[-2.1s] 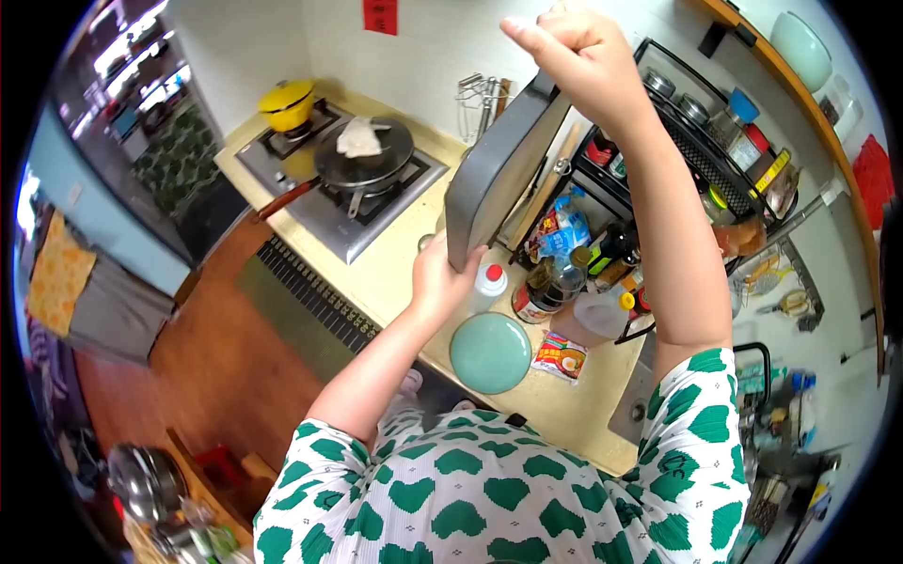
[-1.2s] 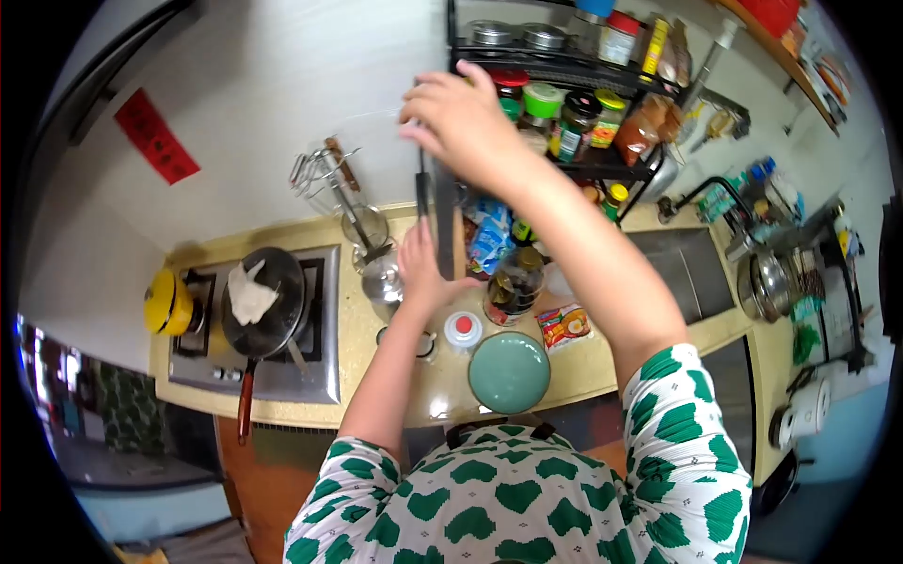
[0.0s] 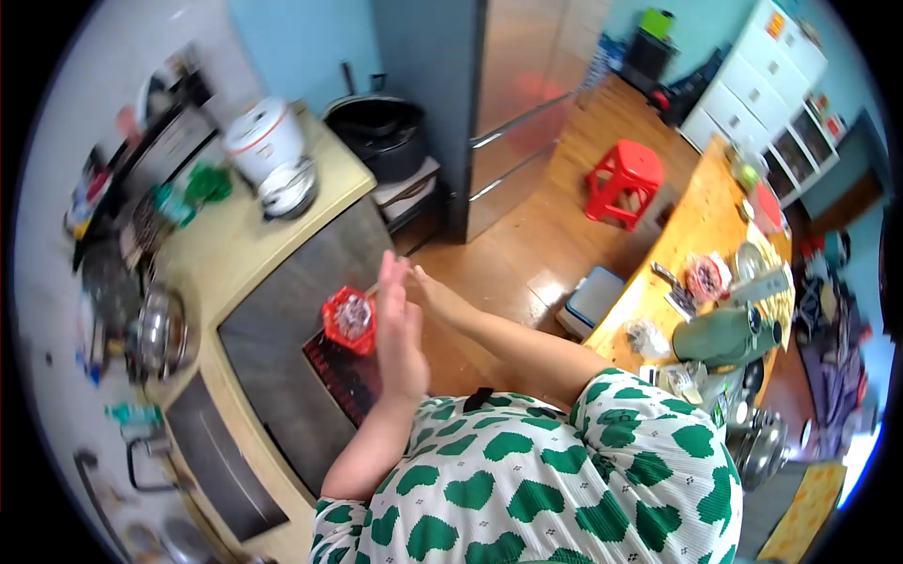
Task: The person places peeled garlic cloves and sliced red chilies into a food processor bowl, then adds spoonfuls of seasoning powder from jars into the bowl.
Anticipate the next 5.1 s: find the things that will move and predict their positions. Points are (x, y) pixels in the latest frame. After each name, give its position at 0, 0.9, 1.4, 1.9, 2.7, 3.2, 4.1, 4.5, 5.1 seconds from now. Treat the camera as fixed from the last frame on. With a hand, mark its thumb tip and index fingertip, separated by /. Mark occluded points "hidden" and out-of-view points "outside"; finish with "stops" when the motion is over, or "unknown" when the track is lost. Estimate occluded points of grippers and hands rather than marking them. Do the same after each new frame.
clear plastic bag of green vegetables: hidden (748, 168) (748, 168) (748, 168) (748, 168) (751, 168) (757, 156) (768, 158) (784, 169)
square container with red lid: (766, 209) (766, 209) (766, 209) (766, 209) (766, 209) (766, 209) (766, 209) (767, 208) (744, 173)
left hand: (400, 303)/(394, 258) (634, 123)/(641, 135) (671, 134)/(672, 133) (688, 130)/(690, 130) (733, 161)/(737, 157) (746, 151)/(747, 149) (758, 174)/(755, 178) (761, 192)/(756, 189) (736, 156)/(735, 160)
right hand: (400, 300)/(383, 269) (624, 175)/(628, 168) (676, 170)/(680, 169) (705, 184)/(709, 189) (726, 190)/(729, 196) (758, 160)/(772, 167) (770, 160)/(766, 162) (781, 163)/(777, 163) (799, 182)/(796, 184)

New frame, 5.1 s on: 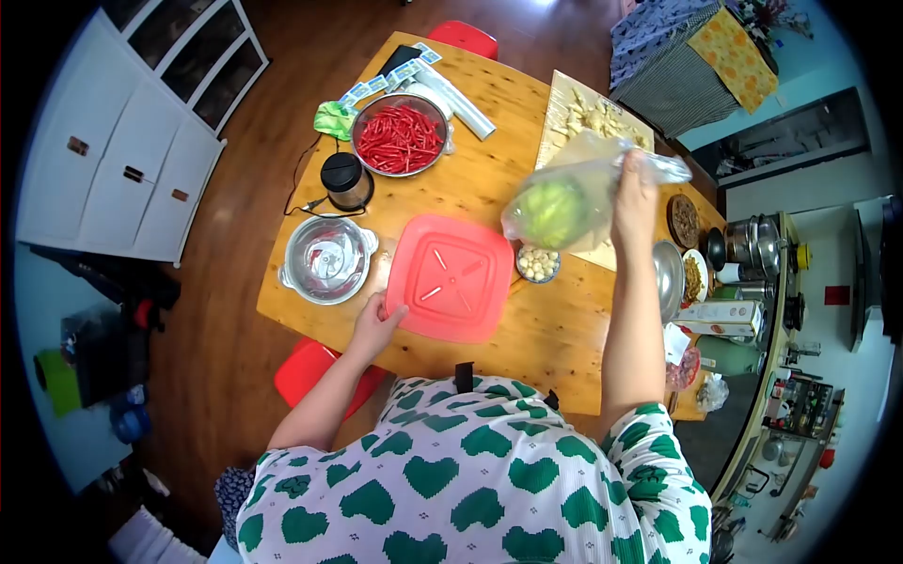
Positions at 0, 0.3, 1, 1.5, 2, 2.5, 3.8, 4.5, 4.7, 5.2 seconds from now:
clear plastic bag of green vegetables: (564, 202) (500, 176) (489, 196) (459, 161) stops
square container with red lid: (450, 278) (451, 288) (461, 289) (461, 289) (461, 289) (461, 288) (432, 251) stops
steel food processor bowl: (326, 258) (326, 258) (326, 258) (328, 259) (340, 317) (362, 330) (376, 343) (393, 360) stops
clear round food processor lid: (326, 257) (326, 257) (326, 257) (327, 260) (341, 318) (363, 332) (376, 342) (394, 357) stops
left hand: (404, 309)/(399, 296) (405, 310)/(400, 295) (398, 304)/(381, 295) (318, 271)/(281, 258) (326, 328)/(295, 306) (348, 338)/(324, 305) (349, 347)/(335, 316) (364, 374)/(366, 335) (359, 372)/(365, 331) (361, 367)/(370, 328)
right hand: (629, 152)/(614, 157) (537, 132)/(527, 146) (532, 174)/(536, 177) (541, 233)/(586, 219) (508, 336)/(530, 310) (474, 365)/(476, 343) (412, 360)/(427, 345) (389, 407)/(395, 341) (387, 408)/(393, 340) (392, 398)/(396, 338)

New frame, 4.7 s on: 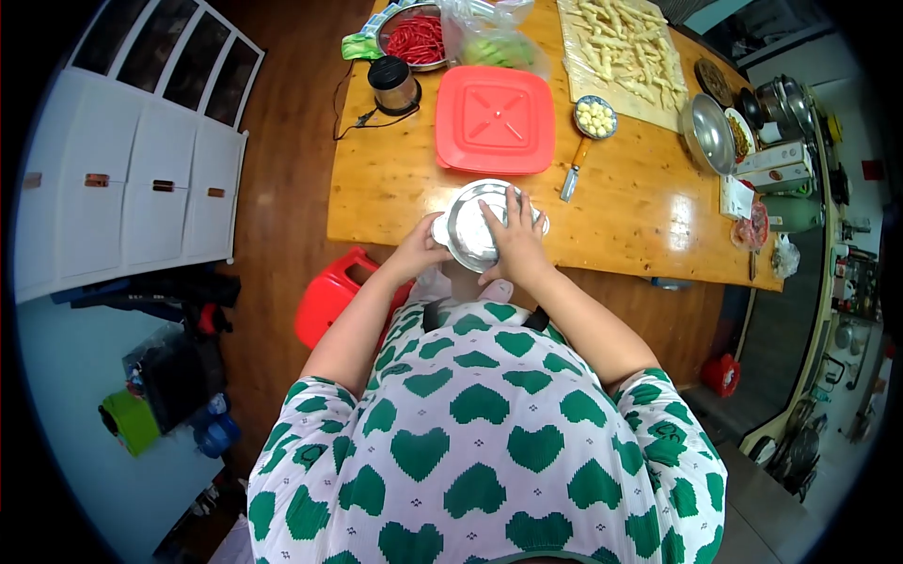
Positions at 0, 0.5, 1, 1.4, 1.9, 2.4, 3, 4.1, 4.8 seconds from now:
steel food processor bowl: (485, 226) (489, 222) (491, 224) (490, 220) (492, 215) (489, 218) (507, 226) (532, 237) (532, 237)
clear round food processor lid: (485, 226) (489, 222) (491, 224) (484, 218) (477, 217) (541, 236) (608, 235) (621, 222) (622, 222)
left hand: (451, 256)/(448, 212) (453, 247)/(453, 207) (446, 244)/(448, 218) (448, 252)/(444, 223) (450, 246)/(447, 224) (457, 234)/(454, 220) (477, 239)/(475, 225) (469, 179)/(478, 191) (492, 219)/(485, 200)
right hand: (488, 285)/(482, 204) (492, 273)/(484, 200) (482, 275)/(480, 207) (436, 241)/(429, 226) (432, 234)/(426, 220) (534, 223)/(539, 195) (648, 239)/(652, 231) (613, 189)/(614, 184) (600, 126)/(598, 118)

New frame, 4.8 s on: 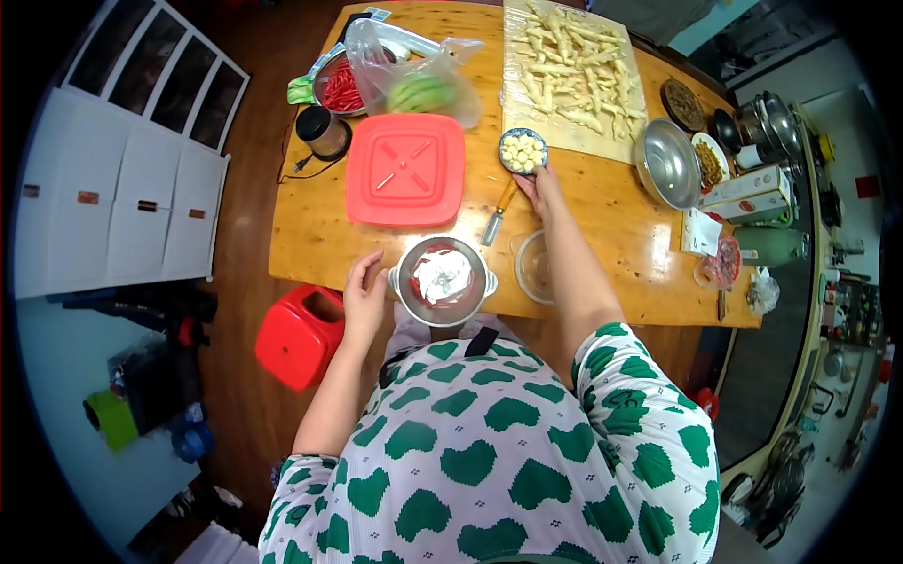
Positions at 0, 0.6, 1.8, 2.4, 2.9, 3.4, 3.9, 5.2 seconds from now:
blue patterned bowl of garlic cloves: (522, 151) (505, 204) (397, 268) (408, 278) (393, 267) (394, 264) (400, 263) (403, 261)
right hand: (533, 164)/(534, 154) (530, 203)/(522, 187) (397, 302)/(378, 270) (409, 294)/(398, 274) (444, 295)/(437, 275) (420, 283)/(408, 258) (413, 289)/(399, 270) (416, 283)/(402, 267)

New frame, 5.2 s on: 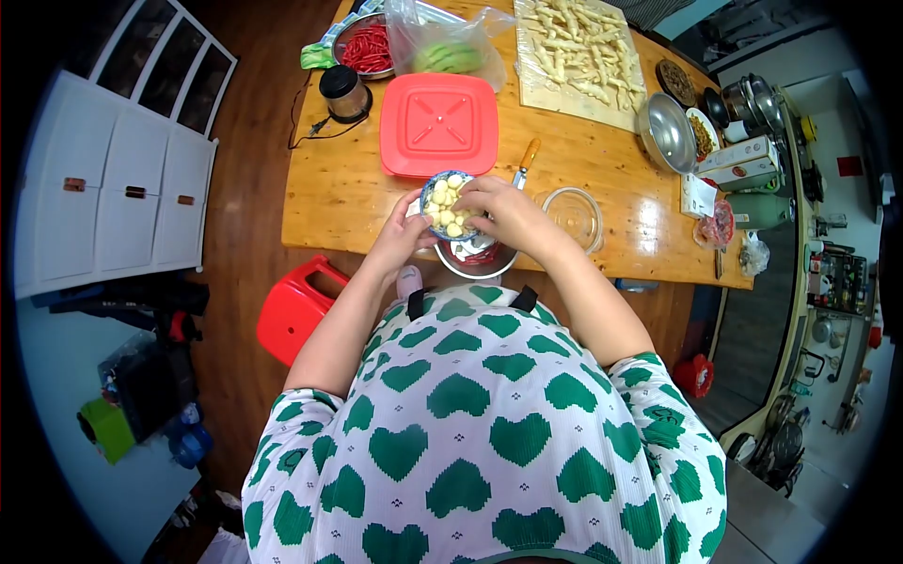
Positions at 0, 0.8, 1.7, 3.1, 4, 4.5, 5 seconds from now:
blue patterned bowl of garlic cloves: (453, 206) (457, 209) (461, 212) (472, 213) (479, 205) (466, 200) (464, 195)
left hand: (429, 215)/(422, 193) (434, 216)/(426, 193) (438, 221)/(433, 194) (435, 220)/(438, 187) (438, 211)/(445, 170) (428, 206)/(428, 168) (430, 203)/(428, 168)
right hand: (473, 224)/(459, 208) (476, 221)/(462, 209) (478, 217)/(467, 209) (506, 212)/(496, 201) (525, 239)/(520, 228) (507, 240)/(498, 228) (493, 224)/(497, 211)

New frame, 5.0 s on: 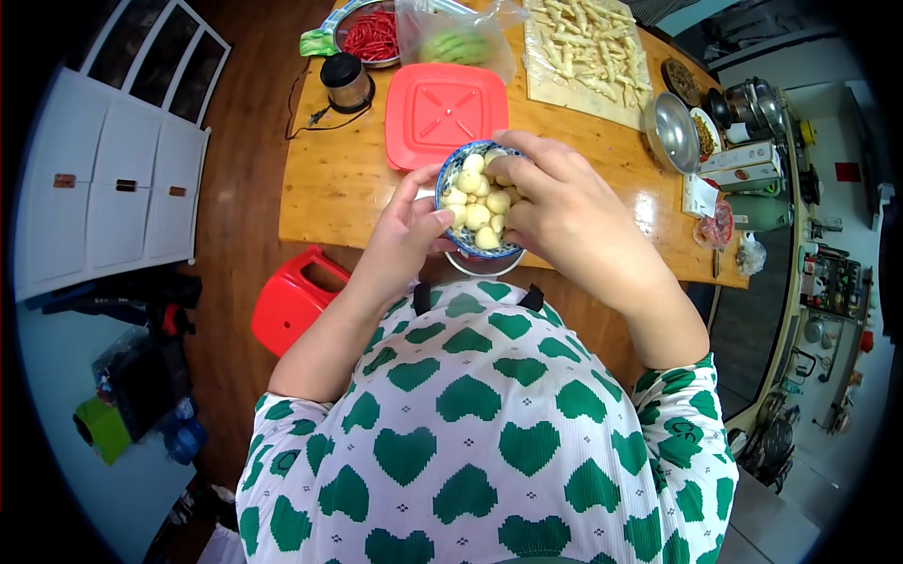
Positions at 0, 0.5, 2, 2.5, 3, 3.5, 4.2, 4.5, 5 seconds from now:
blue patterned bowl of garlic cloves: (485, 199) (485, 194) (503, 212) (458, 214) (391, 212) (418, 144) (420, 131) stops
peeled garlic clove: hidden hidden hidden hidden (357, 228) (444, 161) (458, 180) (468, 184) (511, 194)
left hand: (451, 208)/(446, 168) (452, 203)/(449, 164) (474, 224)/(471, 173) (423, 224)/(424, 180) (353, 223)/(358, 191) (388, 158)/(388, 137) (425, 167)/(446, 159) (461, 193)/(470, 171) (511, 210)/(515, 182)
right hand: (519, 233)/(525, 220) (521, 228)/(521, 217) (505, 212)/(486, 192) (438, 201)/(429, 189) (368, 212)/(351, 190) (461, 177)/(455, 150) (469, 195)/(473, 172) (481, 199)/(481, 176) (526, 206)/(523, 189)

